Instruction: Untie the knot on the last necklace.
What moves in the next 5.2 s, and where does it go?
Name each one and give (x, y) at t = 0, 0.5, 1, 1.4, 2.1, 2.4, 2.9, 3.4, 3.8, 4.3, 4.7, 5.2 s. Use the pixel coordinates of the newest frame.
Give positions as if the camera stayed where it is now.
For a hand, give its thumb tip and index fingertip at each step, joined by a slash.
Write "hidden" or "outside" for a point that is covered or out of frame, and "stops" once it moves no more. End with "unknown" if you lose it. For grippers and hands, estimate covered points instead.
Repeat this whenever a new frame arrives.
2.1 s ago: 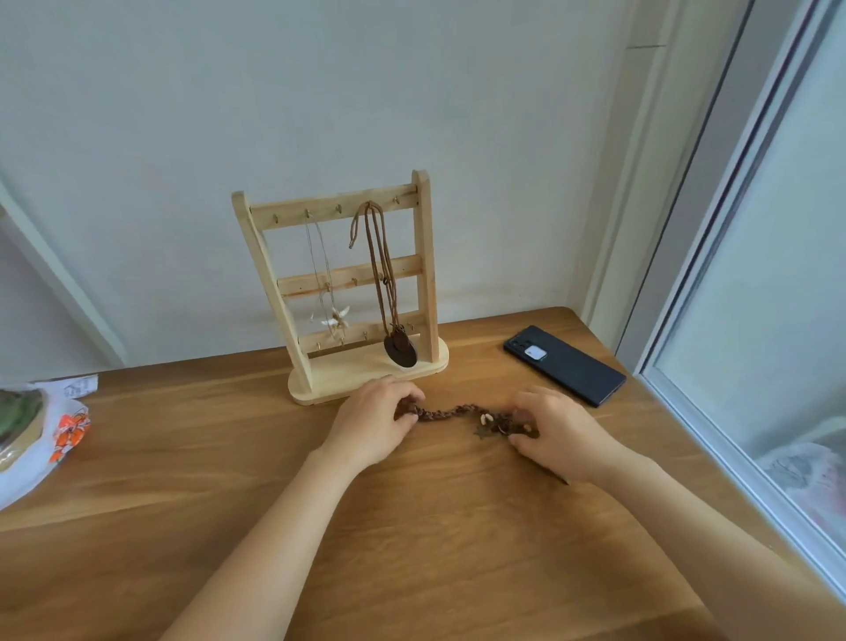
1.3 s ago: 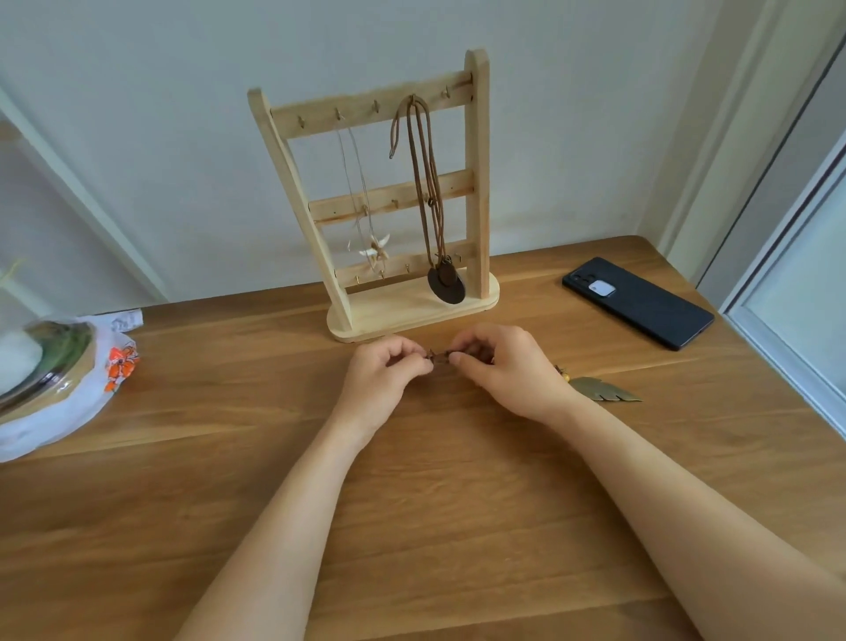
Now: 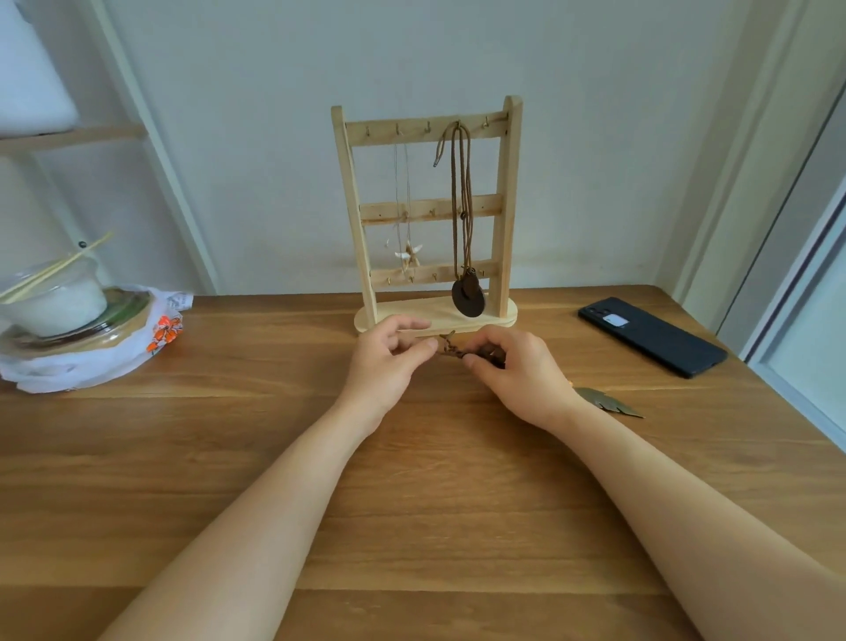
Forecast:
left hand: (435, 341)/(435, 324) (446, 356)/(455, 349) (447, 354)/(456, 344) (434, 350)/(442, 364) (452, 360)/(446, 326) (450, 358)/(446, 326) (454, 354)/(449, 322) (441, 359)/(448, 334) (433, 349)/(444, 362) (448, 342)/(436, 334) (432, 362)/(452, 321) (455, 346)/(455, 342)

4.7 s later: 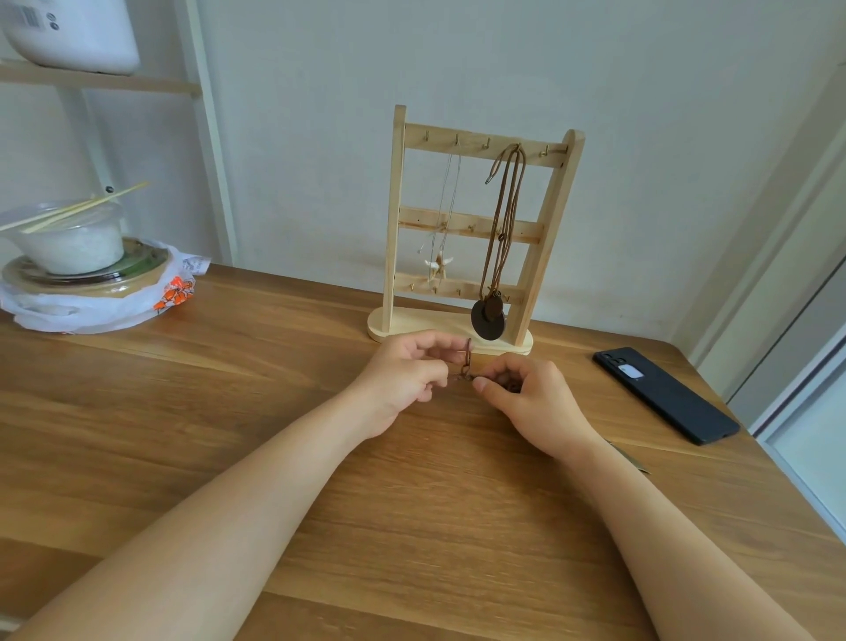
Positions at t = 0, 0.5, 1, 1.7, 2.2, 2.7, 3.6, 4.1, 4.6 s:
left hand: (442, 382)/(471, 346) (469, 371)/(470, 368) (459, 371)/(476, 362) (452, 343)/(459, 349) (463, 361)/(479, 353) (465, 370)/(461, 372) (436, 332)/(445, 348) (462, 352)/(463, 361) (438, 342)/(443, 353)
right hand: (476, 381)/(476, 381) (475, 382)/(474, 379) (478, 381)/(475, 377) (475, 383)/(474, 384) (478, 374)/(473, 368) (488, 364)/(483, 372) (481, 374)/(476, 373) (477, 383)/(475, 378) (484, 377)/(479, 376)

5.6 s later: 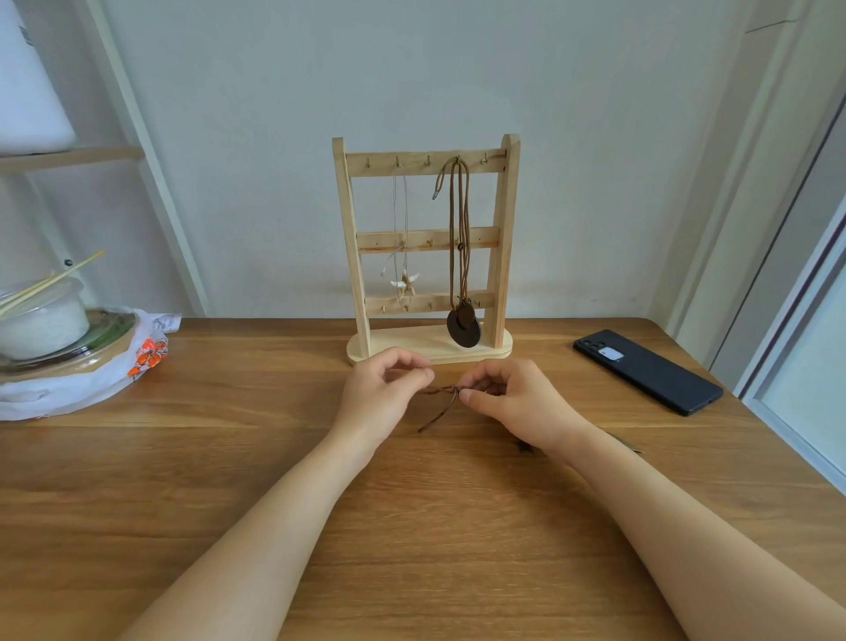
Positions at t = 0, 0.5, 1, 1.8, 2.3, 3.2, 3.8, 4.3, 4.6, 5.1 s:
left hand: (428, 369)/(432, 363) (426, 378)/(432, 379) (441, 393)/(446, 391) (396, 351)/(394, 339) (447, 402)/(446, 393) (386, 357)/(389, 367) (456, 386)/(461, 386) (446, 378)/(451, 383) (451, 399)/(454, 402) (435, 389)/(442, 400)
right hand: (461, 393)/(456, 389) (460, 399)/(459, 392) (459, 401)/(457, 392) (467, 393)/(467, 385) (463, 391)/(461, 385) (474, 382)/(467, 379) (464, 394)/(457, 387) stops

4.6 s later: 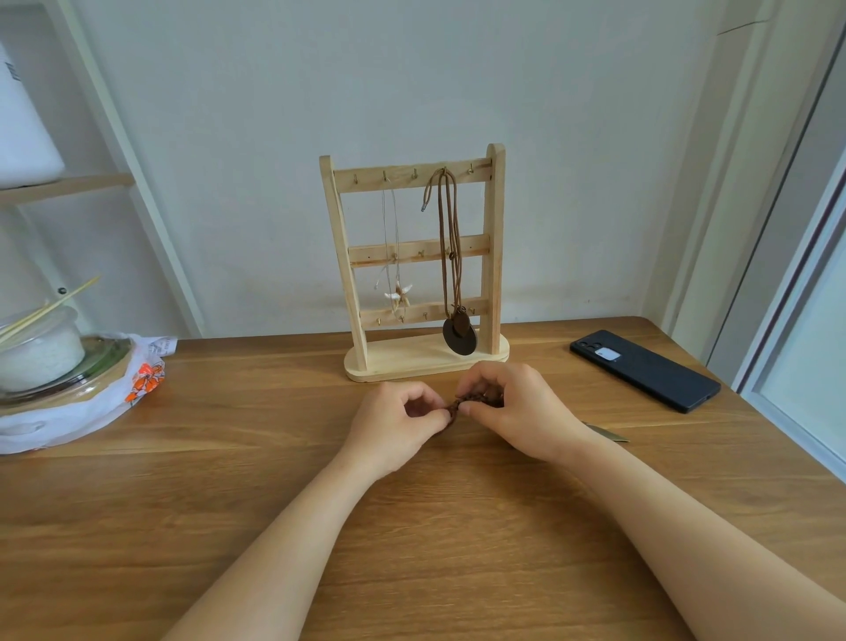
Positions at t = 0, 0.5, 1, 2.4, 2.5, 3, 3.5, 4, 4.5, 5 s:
brown cord necklace with metal leaf pendant: (476, 398) (473, 399) (471, 393) (472, 400) (469, 400) (473, 374) (472, 386) (468, 394) stops
left hand: (450, 409)/(453, 412) (434, 400)/(441, 411) (379, 357)/(382, 351) (433, 391)/(440, 387) (427, 398)/(430, 399) (366, 369)/(374, 362) (424, 364)/(441, 363) (443, 404)/(450, 396) (440, 390)/(449, 391) (433, 399)/(435, 402)
right hand: (461, 404)/(454, 395) (464, 405)/(457, 395) (467, 400)/(459, 387) (462, 406)/(458, 396) (459, 407)/(454, 397) (480, 379)/(475, 375) (467, 391)/(460, 385) (460, 398)/(452, 391) (462, 399)/(458, 393) (461, 401)/(458, 394)

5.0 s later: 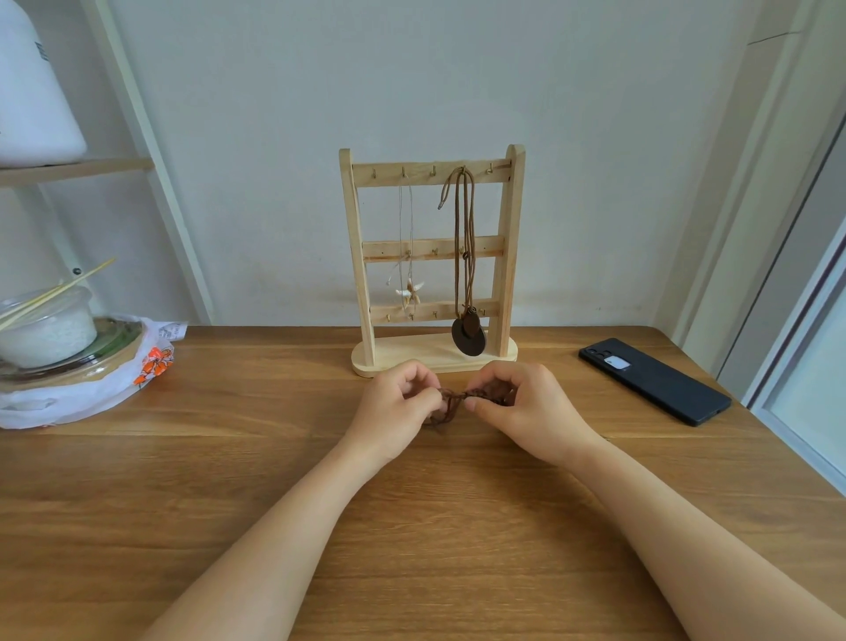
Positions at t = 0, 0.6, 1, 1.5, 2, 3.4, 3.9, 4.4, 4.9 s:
brown cord necklace with metal leaf pendant: (478, 394) (478, 391) (477, 387) (477, 384) (479, 382) (489, 403) (462, 410) (445, 395) (441, 397)
left hand: (440, 398)/(442, 400) (364, 358)/(363, 353) (448, 379)/(460, 383) (455, 381)/(461, 384) (455, 384)/(466, 378) (472, 383)/(487, 369) (464, 377)/(476, 367) (447, 369)/(459, 382) (448, 376)/(461, 389)
right hand: (468, 401)/(466, 394) (480, 396)/(470, 386) (473, 393)/(462, 382) (472, 388)/(458, 373) (474, 387)/(462, 371) (475, 372)/(481, 355) (488, 352)/(482, 317) (544, 339)/(543, 319) (478, 386)/(471, 378)

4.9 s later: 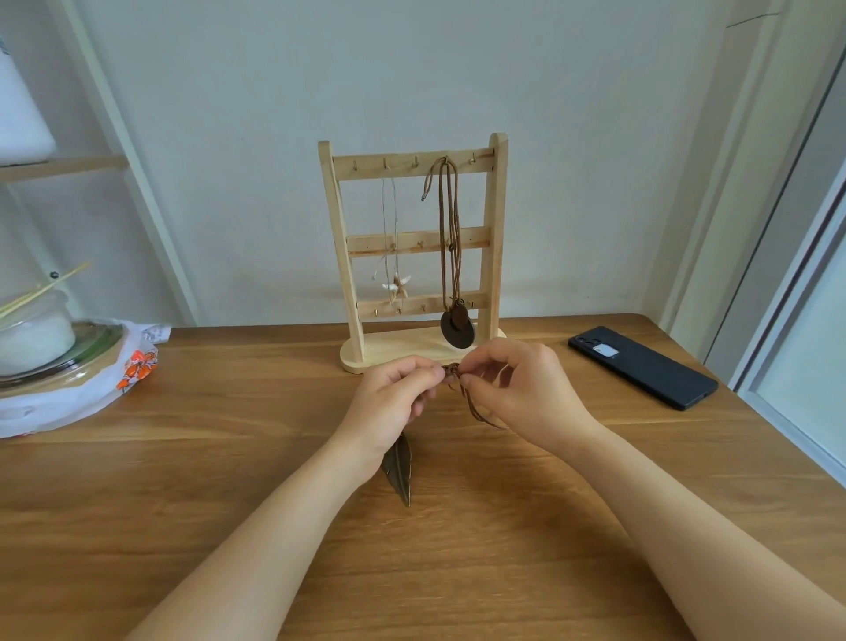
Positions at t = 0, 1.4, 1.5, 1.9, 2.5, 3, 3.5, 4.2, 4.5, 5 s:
brown cord necklace with metal leaf pendant: (430, 391) (430, 396) (429, 397) (422, 395) (429, 403) (423, 396) (411, 379) (419, 384) (431, 391) (428, 388)
left hand: (436, 370)/(449, 382) (428, 383)/(448, 402) (429, 383)/(449, 402) (426, 378)/(432, 407) (442, 382)/(435, 418) (438, 383)/(434, 413) (414, 363)/(408, 394) (445, 384)/(446, 380) stops
right hand: (467, 379)/(460, 370) (459, 405)/(461, 406) (455, 408)/(458, 413) (467, 387)/(445, 369) (459, 392)/(457, 391) (476, 399)/(461, 397) (498, 347)/(479, 355) (508, 337)/(499, 329) (461, 380)/(450, 357) (497, 360)/(490, 358)

